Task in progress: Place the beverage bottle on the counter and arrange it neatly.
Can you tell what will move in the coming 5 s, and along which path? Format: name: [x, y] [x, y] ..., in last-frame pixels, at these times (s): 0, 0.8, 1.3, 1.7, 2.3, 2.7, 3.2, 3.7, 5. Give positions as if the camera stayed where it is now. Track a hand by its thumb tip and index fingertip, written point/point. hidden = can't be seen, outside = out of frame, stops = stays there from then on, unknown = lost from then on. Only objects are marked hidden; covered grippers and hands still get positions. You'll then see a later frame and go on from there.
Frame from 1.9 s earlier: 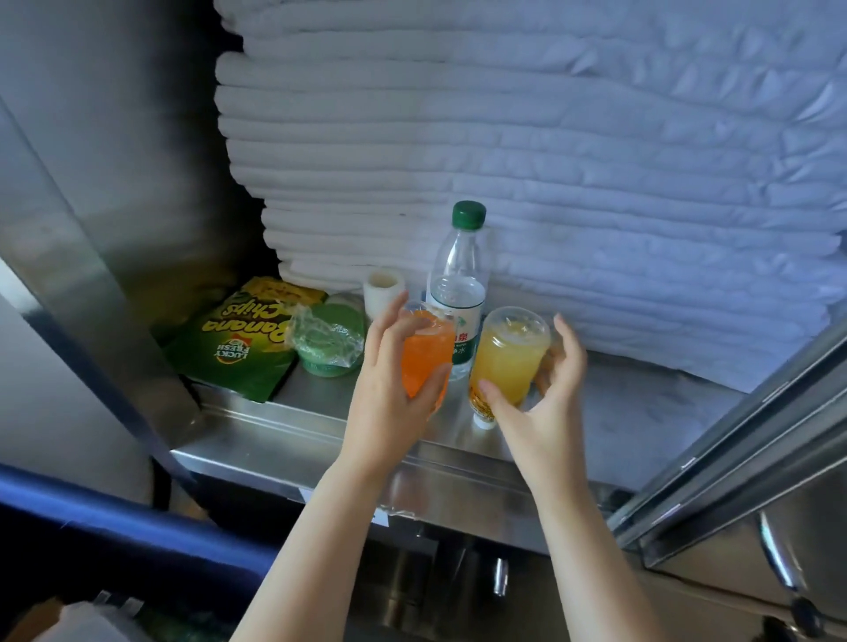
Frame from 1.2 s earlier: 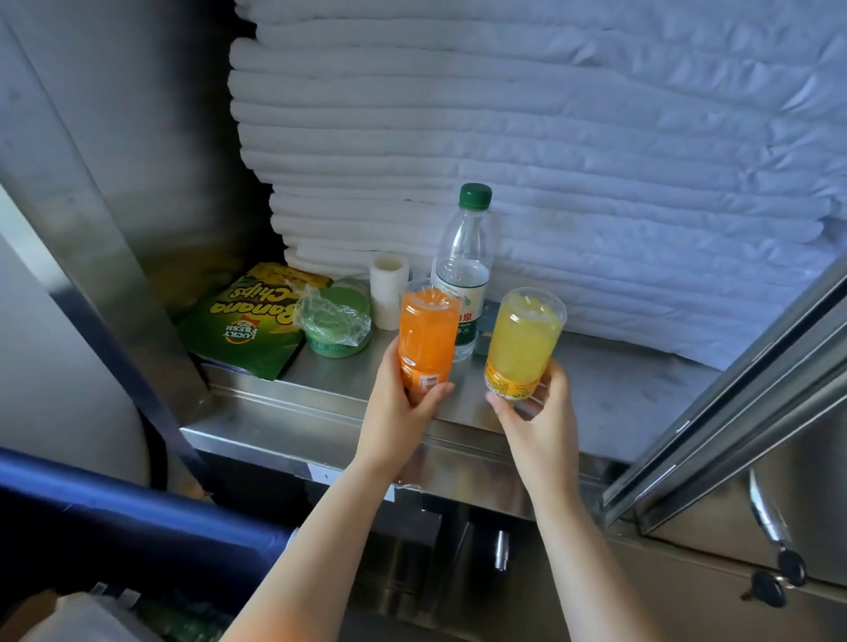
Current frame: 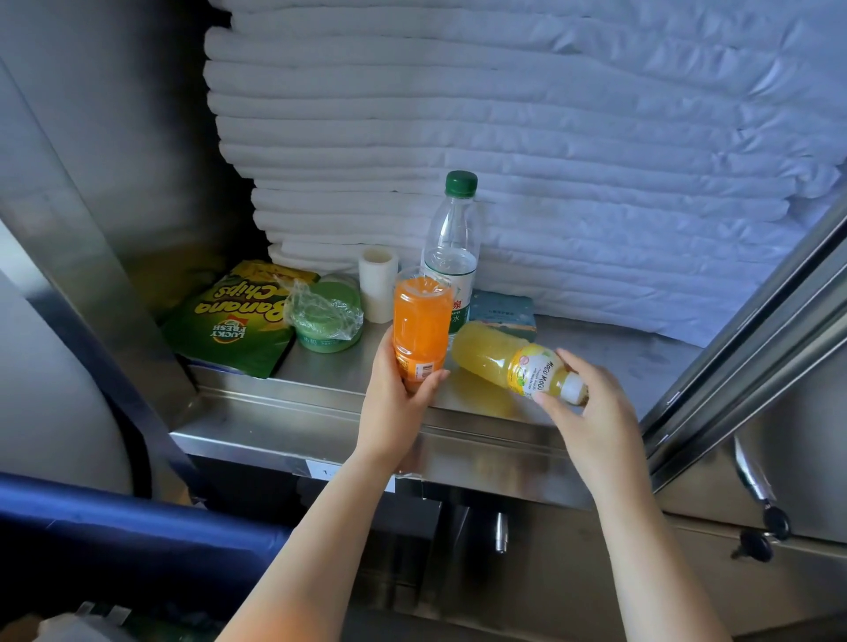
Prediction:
orange juice bottle: [421, 332] [423, 331] [424, 330] [424, 330] [444, 357] [420, 370] [418, 352] [429, 350] [438, 343]
yellow juice bottle: [516, 364] [495, 351] [502, 334] [492, 329] stops
left hand: [446, 369]/[413, 323] [445, 371]/[408, 322] [444, 371]/[407, 322] [445, 370]/[410, 324] [397, 385]/[386, 335] [360, 376]/[369, 343] [363, 348]/[359, 306] [411, 308]/[425, 279] [427, 388]/[410, 344]
right hand: [534, 392]/[554, 349] [521, 313]/[494, 275] [517, 332]/[502, 271] [498, 308]/[492, 259] [487, 368]/[495, 352] [462, 394]/[482, 372] [432, 386]/[439, 333] [420, 377]/[441, 345] [415, 296]/[448, 276]

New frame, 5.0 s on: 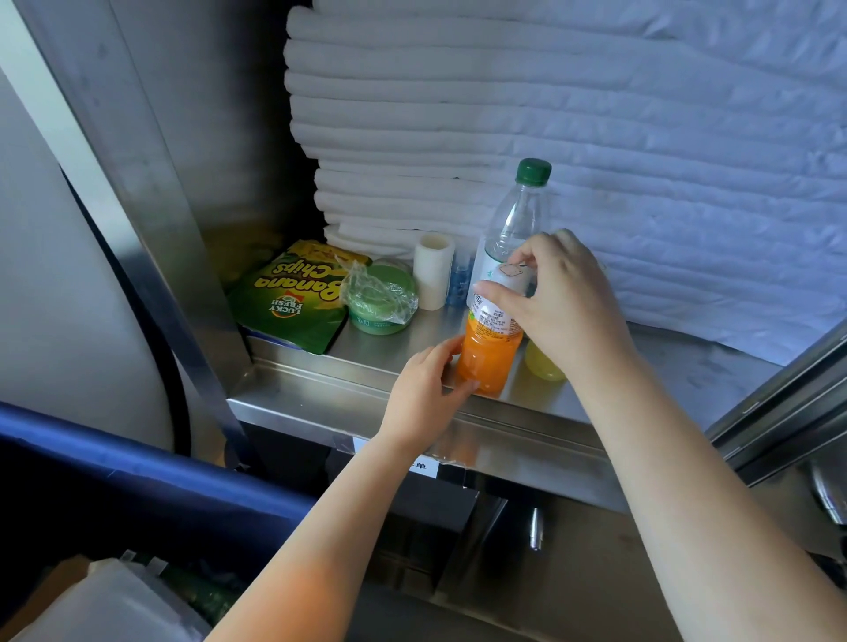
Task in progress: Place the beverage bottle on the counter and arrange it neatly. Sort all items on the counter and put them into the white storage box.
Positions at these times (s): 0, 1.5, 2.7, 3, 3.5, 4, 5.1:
orange juice bottle: [492, 334] [441, 290] [439, 282] [439, 282] [439, 282] [439, 282] hidden
yellow juice bottle: [543, 360] [543, 360] [557, 319] [543, 312] [542, 314] [542, 314] hidden
left hand: [477, 378]/[463, 333] [466, 377]/[432, 321] [458, 369]/[437, 323] [457, 369]/[438, 322] [448, 392]/[437, 364] [491, 441]/[468, 388] unknown
right hand: [480, 283]/[514, 265] [452, 247]/[436, 218] [538, 355]/[571, 320] [526, 349]/[557, 323] [553, 405]/[567, 382] [577, 491]/[598, 429] unknown

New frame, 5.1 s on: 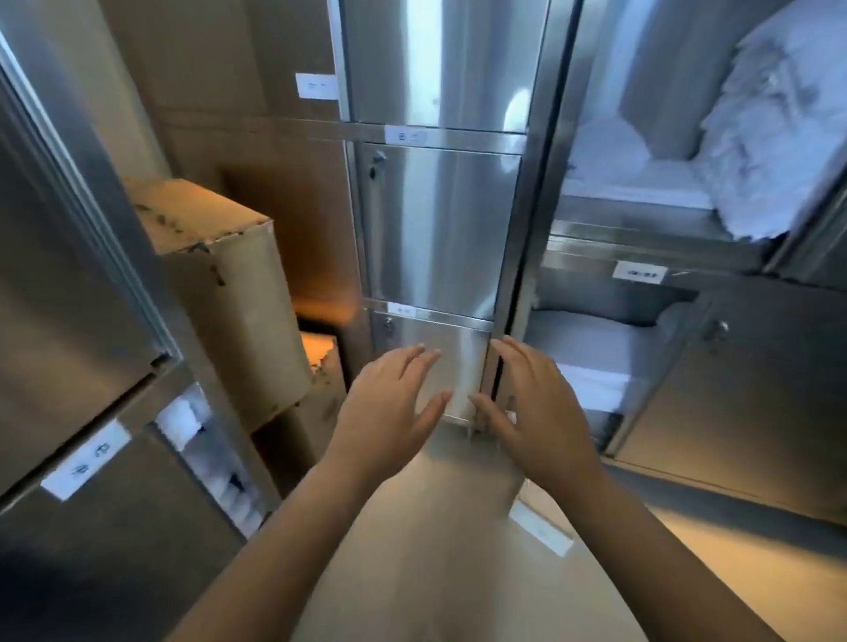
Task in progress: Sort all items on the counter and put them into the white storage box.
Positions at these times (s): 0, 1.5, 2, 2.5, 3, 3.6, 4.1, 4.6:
white cardboard storage box: [543, 519] [543, 519] [543, 519] [553, 506] [551, 516] [555, 447] [521, 382] [385, 427]
left hand: [445, 390]/[435, 352] [567, 476]/[565, 461] [544, 516]/[546, 501] [530, 518]/[529, 514] [541, 503]/[537, 500] [549, 443]/[547, 432] [585, 393]/[565, 393] [495, 512]/[493, 522]
right hand: [472, 391]/[492, 340] [578, 471]/[584, 455] [561, 519]/[565, 499] [559, 538]/[566, 539] [569, 524]/[575, 527] [605, 450]/[620, 457] [635, 390]/[652, 387] [563, 445]/[572, 422]

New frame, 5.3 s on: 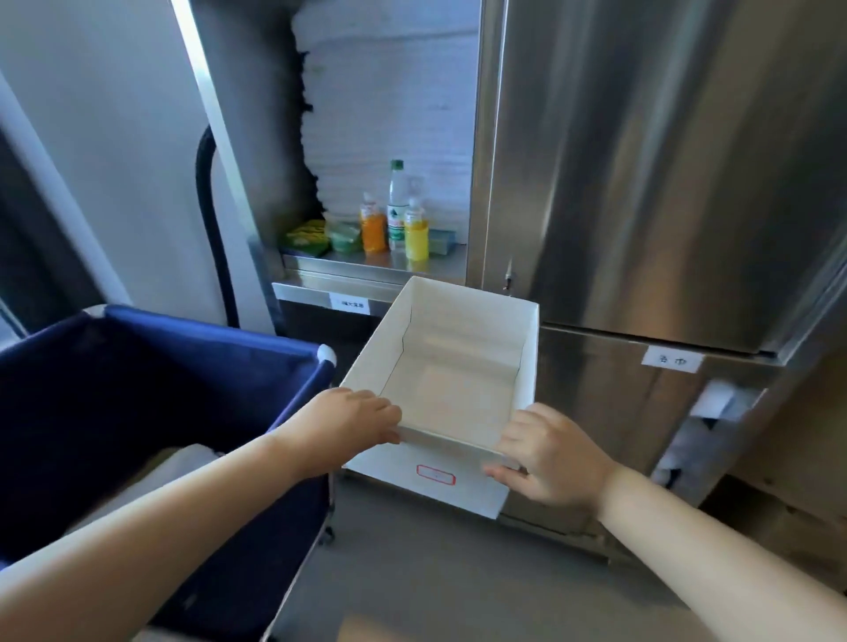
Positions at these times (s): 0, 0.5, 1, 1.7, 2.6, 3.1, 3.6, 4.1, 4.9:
white cardboard storage box: [450, 390] [405, 317] [375, 304] [359, 291] [337, 292] [343, 283] [342, 275] [352, 274] [362, 281]
left hand: [400, 436]/[382, 428] [362, 345]/[353, 338] [334, 317]/[332, 310] [322, 296]/[326, 291] [288, 288]/[310, 293] [303, 293]/[318, 286] [292, 278]/[308, 269] [324, 246]/[328, 233] [330, 243]/[337, 218]
right hand: [484, 462]/[520, 462] [424, 365]/[450, 357] [388, 328]/[417, 327] [364, 318]/[392, 320] [356, 315]/[381, 312] [344, 300]/[361, 298] [357, 295]/[375, 301] [356, 286]/[371, 295] [375, 248]/[351, 225]

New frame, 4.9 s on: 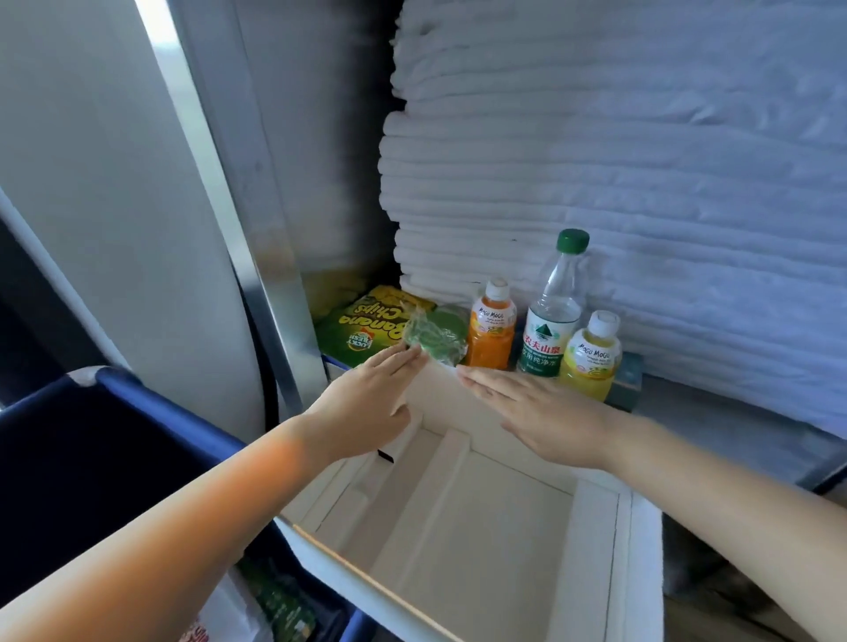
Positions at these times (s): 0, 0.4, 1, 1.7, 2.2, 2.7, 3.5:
white cardboard storage box: [476, 516] [479, 503] [468, 496] [473, 494] [467, 494] [469, 493] [478, 530]
green banana chips bag: [372, 324] [372, 324] [388, 324] [388, 331] [380, 326] [384, 288] [450, 341]
left hand: [411, 397]/[428, 340] [420, 383]/[432, 343] [396, 317]/[379, 285] [410, 329]/[379, 288] [413, 316]/[379, 267] [411, 288]/[383, 233] [462, 376]/[498, 293]
right hand: [501, 416]/[460, 371] [509, 402]/[454, 375] [502, 401]/[455, 381] [500, 402]/[456, 385] [500, 402]/[457, 387] [499, 399]/[457, 387] [508, 363]/[492, 341]

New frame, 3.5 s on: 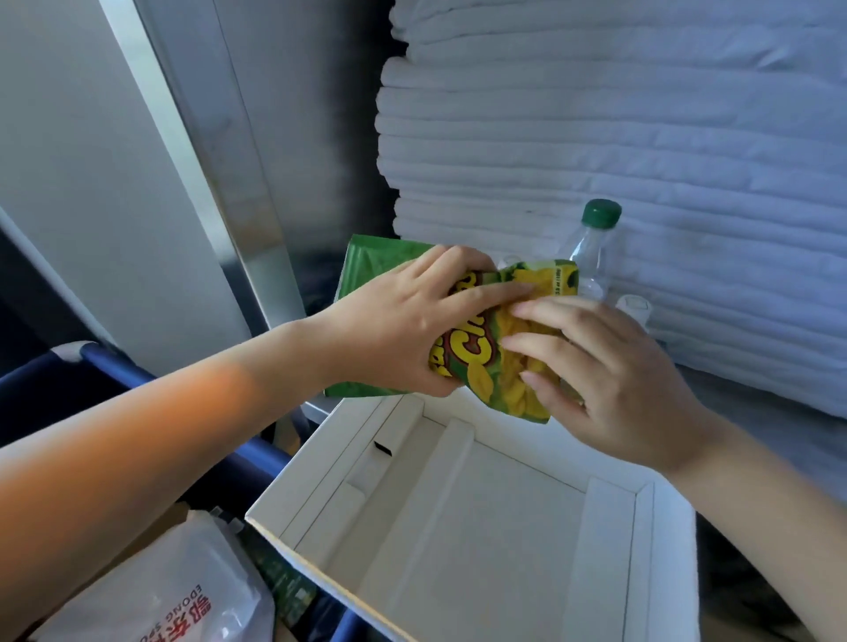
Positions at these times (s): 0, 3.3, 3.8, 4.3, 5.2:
green banana chips bag: [457, 328] [495, 555] [494, 559] [493, 564] [487, 564]
right hand: [525, 358]/[507, 331] [584, 523]/[546, 508] unknown

